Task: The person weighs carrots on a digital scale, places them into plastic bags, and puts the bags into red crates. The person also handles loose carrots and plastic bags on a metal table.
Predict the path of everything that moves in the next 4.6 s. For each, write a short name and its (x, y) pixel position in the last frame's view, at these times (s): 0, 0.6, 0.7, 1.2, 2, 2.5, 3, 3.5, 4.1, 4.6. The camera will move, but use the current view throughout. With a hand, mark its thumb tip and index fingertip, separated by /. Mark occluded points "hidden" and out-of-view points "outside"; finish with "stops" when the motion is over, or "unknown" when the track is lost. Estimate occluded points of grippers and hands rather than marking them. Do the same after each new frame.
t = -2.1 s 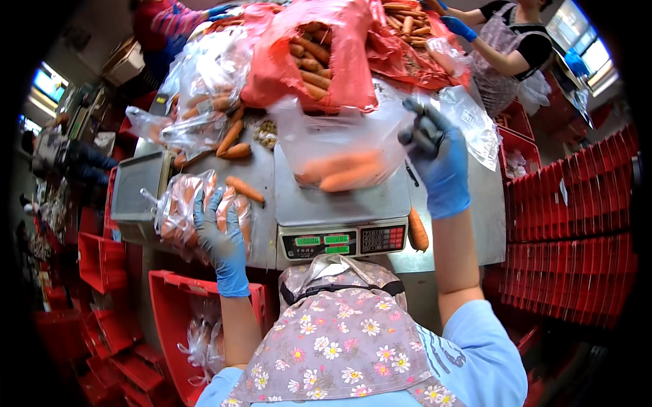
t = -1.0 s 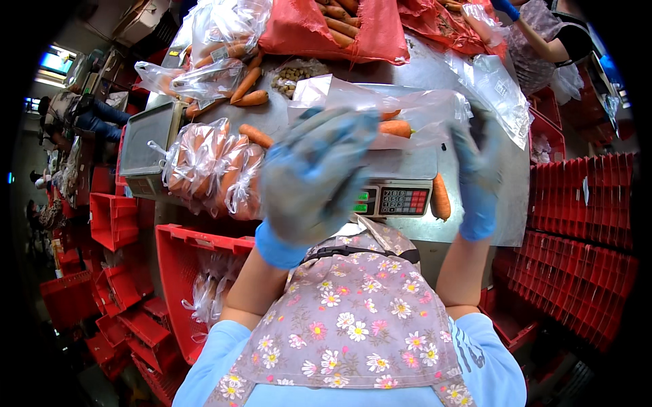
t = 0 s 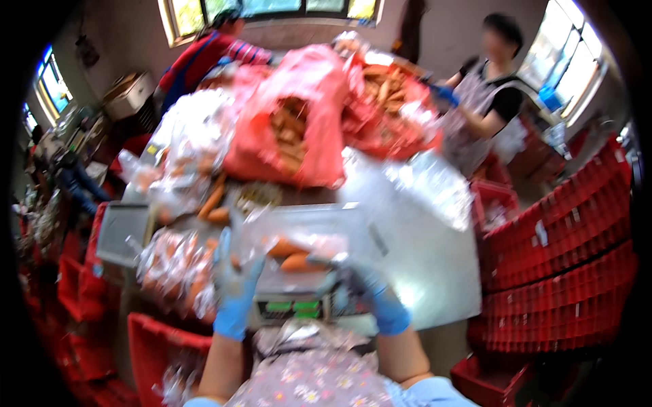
clear plastic bag of carrots: (295, 251) (309, 259) (303, 264) (307, 263) (259, 272) (276, 288) (205, 250) (214, 264) (216, 283) (216, 283)
left hand: (262, 262)/(223, 231) (254, 273)/(267, 275) (269, 271)/(279, 259) (281, 285)/(280, 279) (310, 276)/(315, 257) (310, 272)/(294, 243) (184, 260)/(185, 252) (204, 236)/(203, 229) (285, 269)/(286, 263) (248, 254)/(247, 250)
right hand: (350, 259)/(323, 267) (357, 265)/(347, 245) (336, 265)/(329, 258) (352, 250)/(352, 245) (302, 266)/(314, 219) (327, 254)/(321, 242) (353, 276)/(350, 259) (358, 274)/(354, 270) (322, 250)/(295, 243) (284, 297)/(261, 286)

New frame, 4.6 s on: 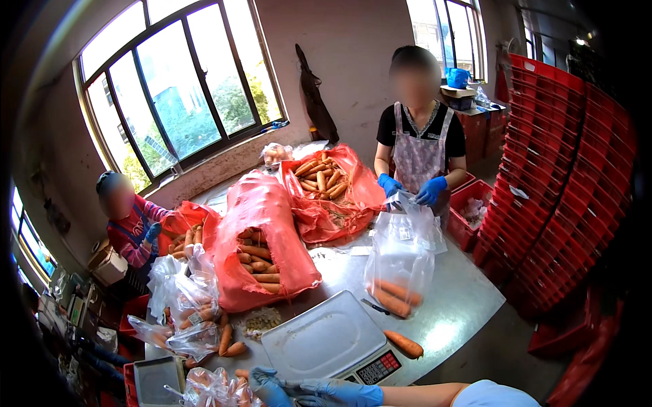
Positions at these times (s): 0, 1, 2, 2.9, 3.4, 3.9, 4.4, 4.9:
clear plastic bag of carrots: (399, 273) (399, 273) (383, 254) (323, 337) (318, 335) stops
left hand: (267, 372)/(265, 370) (321, 376)/(318, 374) (295, 384)/(294, 384) (301, 344)/(301, 330) (274, 376)/(262, 364) (267, 376)/(258, 365) (260, 377)/(259, 368) (278, 372)/(278, 373)
right hand: (307, 390)/(285, 390) (383, 302)/(390, 282) (395, 217)/(387, 217) (358, 297)/(352, 299) (504, 247)/(503, 232) (417, 290)/(411, 297) (415, 289)/(414, 300) (365, 293)/(373, 282)

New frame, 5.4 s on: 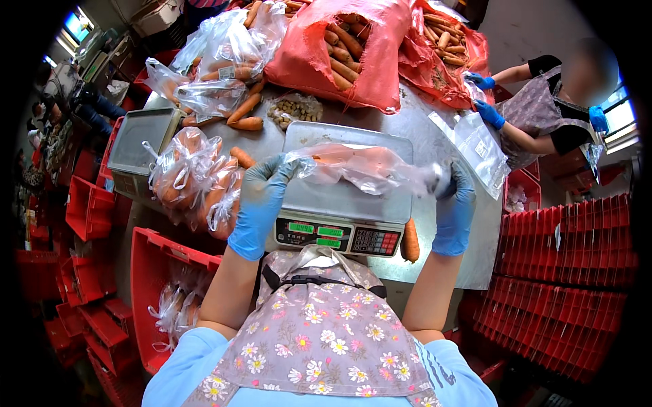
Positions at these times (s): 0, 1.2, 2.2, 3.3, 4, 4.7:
clear plastic bag of carrots: (351, 168) (363, 183) (355, 189) (374, 176) (320, 164) (215, 181)
left hand: (292, 163)/(298, 160) (364, 194)/(373, 187) (346, 190)/(354, 171) (354, 217)/(340, 178) (336, 213)/(309, 183) (236, 203)/(214, 178)
right hand: (455, 167)/(448, 163) (381, 181)/(394, 135) (355, 172)/(370, 136) (350, 184)/(354, 163) (349, 177)/(338, 173) (351, 195)/(339, 188)

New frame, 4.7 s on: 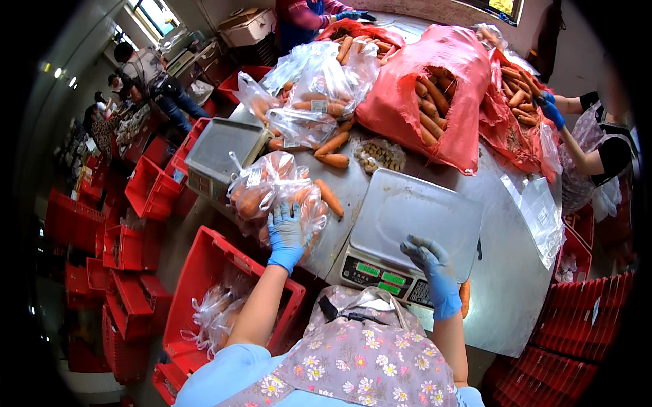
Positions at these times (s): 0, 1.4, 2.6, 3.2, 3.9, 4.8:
clear plastic bag of carrots: (324, 97) (325, 87) (422, 231) (418, 232) (424, 238) (414, 240)
left hand: (311, 231)/(295, 203) (296, 48)/(300, 55) (381, 216)/(374, 194) (364, 229)/(337, 187) (388, 223)/(379, 182) (408, 265)/(415, 256)
right hand: (422, 248)/(412, 240) (477, 251)/(472, 244) (495, 276)/(487, 264) (487, 276)/(492, 252) (491, 263)/(492, 250) (429, 259)/(441, 231)

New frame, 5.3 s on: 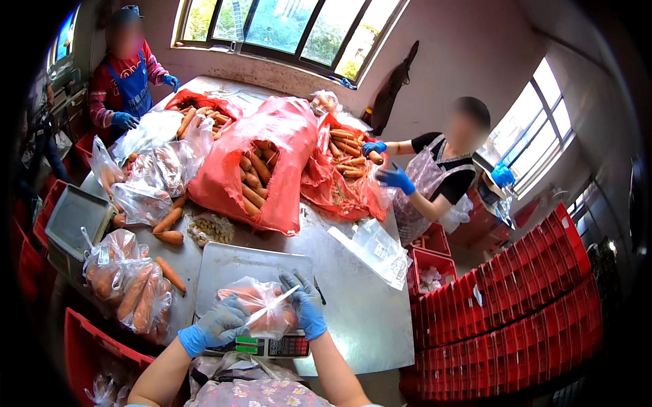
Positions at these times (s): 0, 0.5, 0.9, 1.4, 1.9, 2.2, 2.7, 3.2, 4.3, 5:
clear plastic bag of carrots: (259, 305) (255, 307) (252, 308) (263, 311) (231, 317) (204, 305) (125, 262) (144, 269) (180, 268) (180, 268)
clear plastic bag of carrots: (142, 202) (142, 202) (142, 202) (142, 202) (142, 202) (142, 202) (142, 202) (142, 202) (142, 202) (125, 201)
digital scale: (254, 297) (254, 297) (254, 297) (254, 297) (254, 297) (254, 297) (254, 297) (254, 297) (274, 296) (283, 297)
thick loose carrot: (320, 339) (320, 339) (320, 339) (320, 339) (320, 339) (320, 337) (320, 335) (319, 333) (370, 330) (375, 320)
left hand: (245, 330)/(245, 330) (258, 328)/(260, 313) (259, 329)/(254, 326) (261, 318)/(254, 294) (242, 321)/(243, 316) (191, 296)/(194, 294) (142, 275)/(122, 254) (142, 286)/(136, 276) (222, 312)/(222, 310) (112, 194)/(108, 200)
right hand: (291, 289)/(293, 271) (279, 312)/(279, 287) (292, 291)/(300, 270) (283, 292)/(285, 276) (256, 328)/(252, 308) (279, 336)/(278, 314) (313, 318)/(311, 302) (316, 344)/(330, 336) (352, 308)/(329, 306) (372, 331)/(387, 325)

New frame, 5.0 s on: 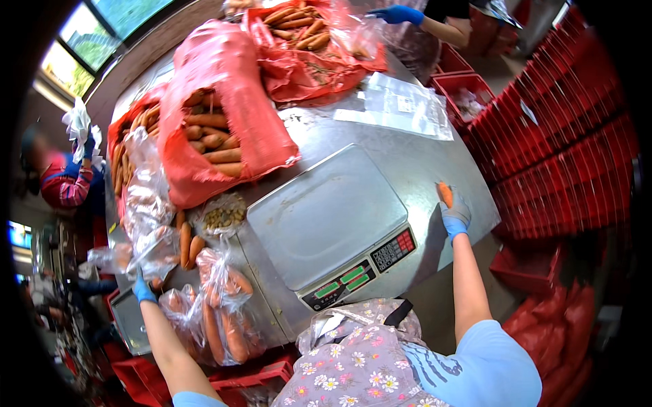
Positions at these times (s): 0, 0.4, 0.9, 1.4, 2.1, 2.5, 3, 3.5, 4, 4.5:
clear plastic bag of carrots: (155, 251) (153, 242) (197, 260) (333, 268) (336, 236) (342, 237) (331, 229) (339, 234) (343, 246) (347, 246)
thick loose carrot: (445, 195) (437, 199) (455, 252) (455, 252) (455, 252) (455, 252) (455, 252) (455, 252) (448, 222) (443, 206)
tapered orange carrot: hidden hidden hidden hidden hidden hidden hidden (339, 224) (433, 182) (423, 233)
left hand: (142, 260)/(145, 265) (114, 242)/(116, 239) (86, 237)/(98, 202) (339, 231)/(347, 207) (328, 253)/(330, 232) (332, 265)/(322, 257) (327, 281)/(314, 270) (325, 280)/(313, 277) (311, 284)/(303, 279) (312, 285)/(307, 282)
right hand: (447, 203)/(460, 189) (442, 193)/(458, 180) (441, 195)/(455, 180) (436, 207)/(451, 182) (389, 233)/(410, 188) (407, 202)/(397, 187) (323, 268)/(315, 261) (348, 229)/(352, 215) (446, 196)/(427, 200) (441, 216)/(461, 201)

